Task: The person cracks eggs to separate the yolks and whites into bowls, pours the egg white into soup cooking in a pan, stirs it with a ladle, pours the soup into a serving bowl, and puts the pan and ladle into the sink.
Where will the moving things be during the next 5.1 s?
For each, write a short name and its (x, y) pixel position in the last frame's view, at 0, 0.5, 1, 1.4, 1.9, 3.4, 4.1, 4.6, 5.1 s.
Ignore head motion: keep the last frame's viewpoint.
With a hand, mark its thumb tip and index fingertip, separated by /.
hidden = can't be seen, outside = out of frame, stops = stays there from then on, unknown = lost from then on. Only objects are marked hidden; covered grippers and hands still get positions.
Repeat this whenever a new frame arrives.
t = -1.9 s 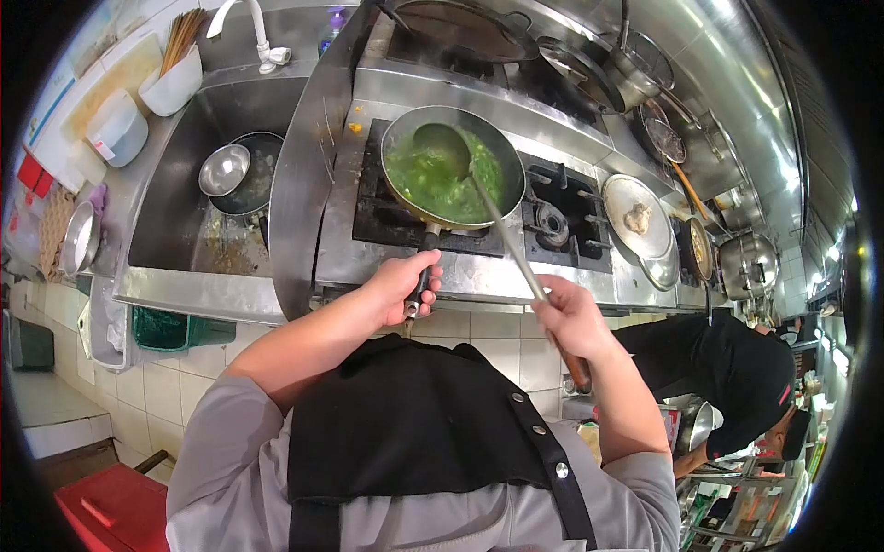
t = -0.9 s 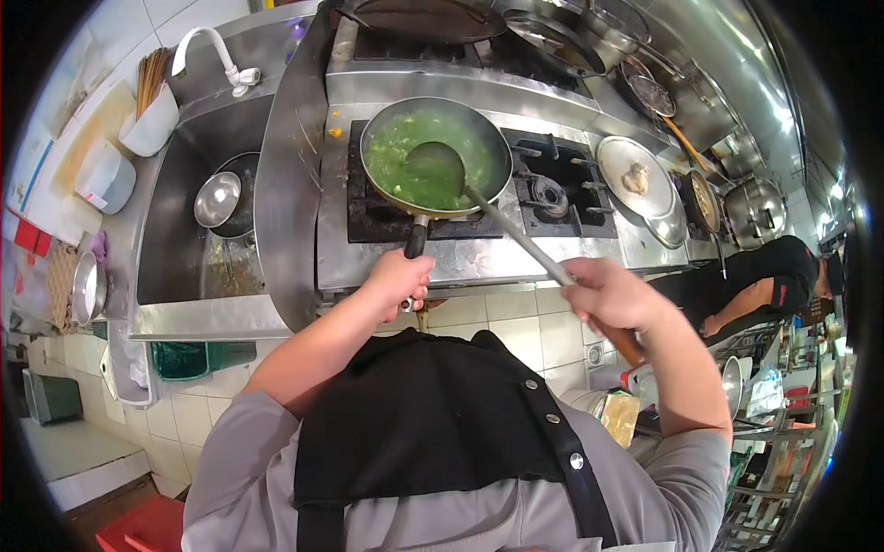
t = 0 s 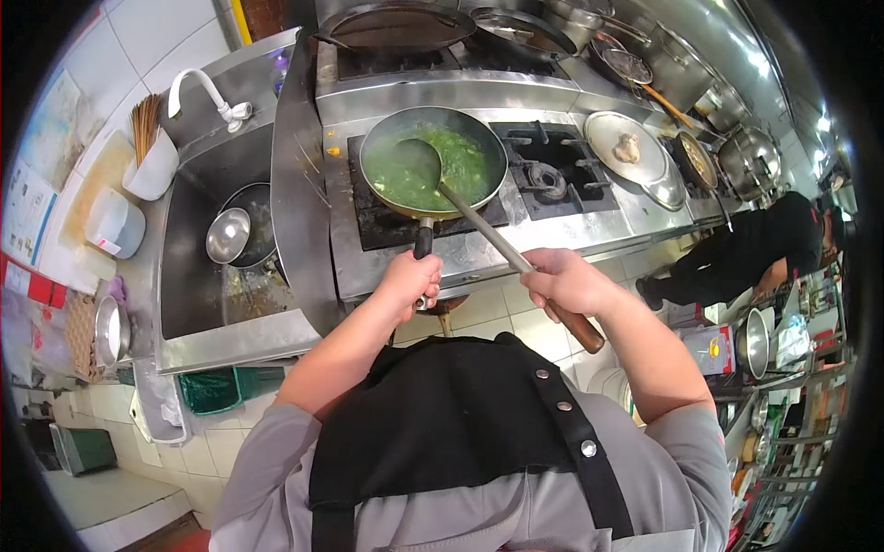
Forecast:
dark frying pan with black handle: (432, 163) (489, 172) (682, 288) (747, 395) (755, 482) outside outside outside outside
metal ladle with wooden handle: (489, 232) (550, 228) (697, 353) (742, 446) (742, 517) hidden hidden hidden hidden
left hand: (441, 263)/(432, 265) (457, 285)/(449, 284) (602, 340)/(600, 340) (700, 400)/(699, 400) (737, 459)/(736, 457) (720, 533)/(722, 530) stops
right hand: (527, 281)/(519, 282) (566, 303)/(563, 275) (675, 402)/(680, 380) (715, 474)/(720, 460) (722, 528)/(725, 522) outside stops

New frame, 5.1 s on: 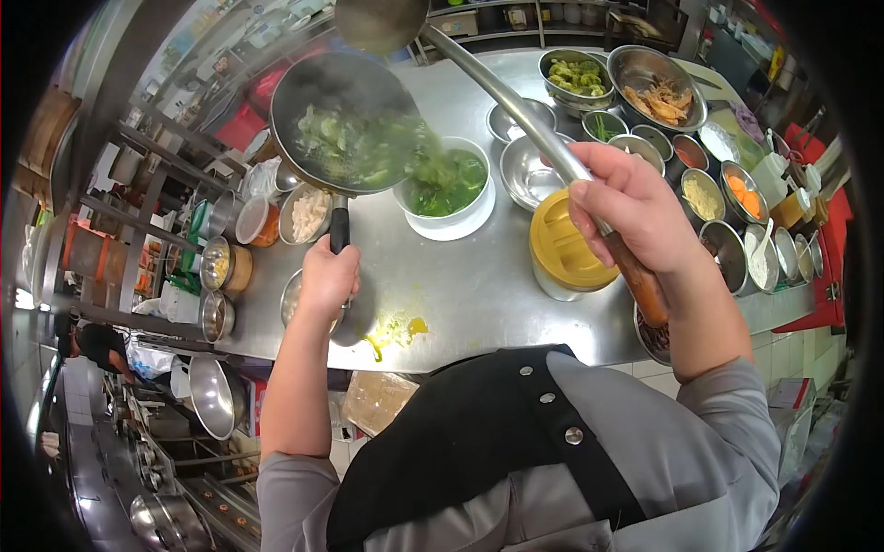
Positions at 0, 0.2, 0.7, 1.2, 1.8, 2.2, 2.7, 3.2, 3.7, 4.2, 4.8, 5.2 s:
dark frying pan with black handle: (347, 123) (344, 114) (355, 105) (349, 100) (339, 122) (329, 121) (321, 160) (378, 219) (394, 325) (316, 315) (244, 249) (360, 206)
metal ladle with wooden handle: (511, 102) (511, 99) (520, 101) (525, 99) (506, 150) (487, 168) (467, 208) (550, 390) (525, 469) (464, 469) (442, 252) (644, 472)
left hand: (355, 250)/(350, 253) (351, 248)/(347, 251) (352, 253)/(345, 257) (347, 249)/(343, 254) (348, 257)/(341, 260) (342, 244)/(333, 252) (321, 283)/(314, 291) (351, 418)/(350, 413) (399, 487)/(395, 484) (343, 457)/(342, 455) (275, 393)/(275, 393) (338, 416)/(333, 418)
right hand: (577, 187)/(548, 171) (577, 185)/(550, 170) (582, 190)/(556, 173) (592, 196)/(560, 171) (561, 226)/(553, 195) (537, 240)/(532, 213) (528, 305)/(500, 275) (563, 521)/(571, 472) outside/(557, 530) (518, 543)/(494, 507) (451, 311)/(462, 292) (676, 513)/(636, 477)

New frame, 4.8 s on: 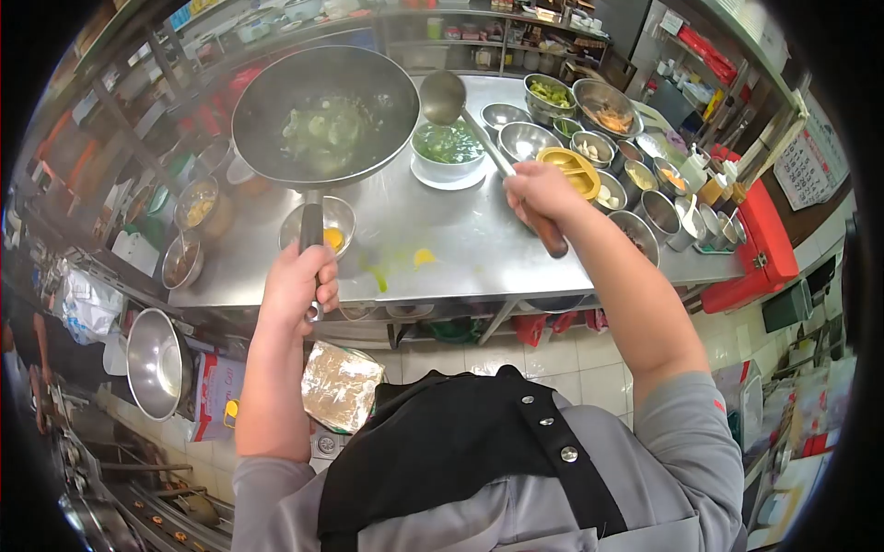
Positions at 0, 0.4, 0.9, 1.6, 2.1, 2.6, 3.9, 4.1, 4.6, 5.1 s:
dark frying pan with black handle: (326, 116) (478, 91) (782, 309) (770, 484) (734, 527) (704, 546) stops
metal ladle with wooden handle: (493, 152) (677, 178) (787, 374) (760, 474) (722, 530) (684, 548) (686, 541) stops
left hand: (329, 246)/(325, 250) (436, 233)/(429, 237) (738, 350)/(735, 348) (767, 453)/(767, 449) (743, 503)/(747, 498) (718, 522)/(717, 517) unknown
right hand: (506, 184)/(503, 183) (707, 225)/(673, 211) (782, 409)/(778, 390) (761, 474)/(753, 473) (660, 524)/(652, 523) (659, 538)/(639, 541) (642, 551)/outside (645, 551)/(639, 551) (642, 549)/outside outside

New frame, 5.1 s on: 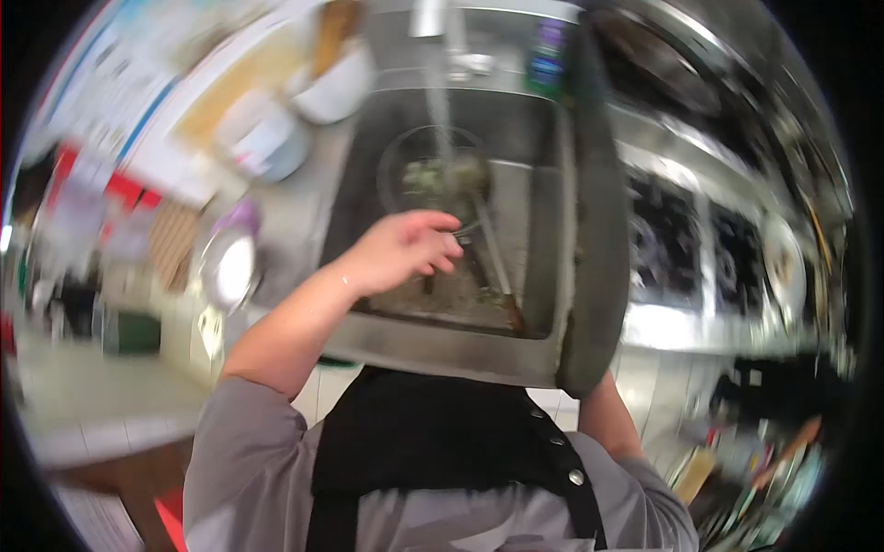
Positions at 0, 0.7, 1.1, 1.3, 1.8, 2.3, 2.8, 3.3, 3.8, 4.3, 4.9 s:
white faucet handle: (477, 63) (477, 63) (477, 63) (477, 63) (486, 68) (475, 58) (380, 109) hidden hidden hidden hidden
left hand: (446, 237)/(454, 226) (216, 316)/(230, 312) (216, 311)/(229, 304) (215, 379)/(225, 374) (326, 529)/(333, 530) (300, 535)/(307, 538) outside outside outside outside outside
right hand: (593, 305)/(581, 292) (526, 410)/(523, 423) (407, 227)/(395, 224) (442, 114)/(430, 115) (476, 81)/(482, 78) (469, 65)/(461, 58) (409, 182)/(391, 169) (162, 362)/(163, 352) (130, 405)/(130, 401) (157, 524)/(162, 528) outside

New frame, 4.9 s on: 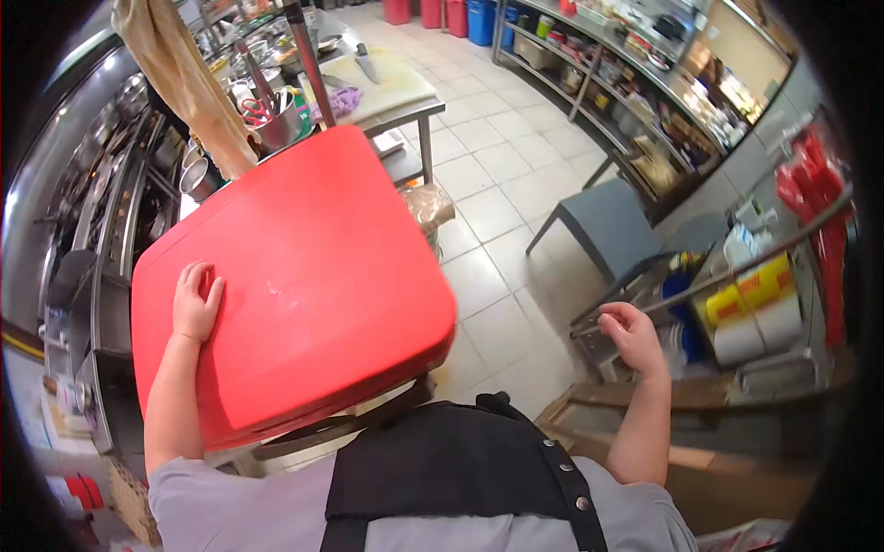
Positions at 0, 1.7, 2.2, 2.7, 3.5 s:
left hand: (217, 277)/(204, 261) outside (311, 3)/(277, 15) (322, 6)/(291, 12) (336, 61)/(325, 69)
right hand: (603, 319)/(602, 312) outside outside outside (464, 22)/(459, 23)

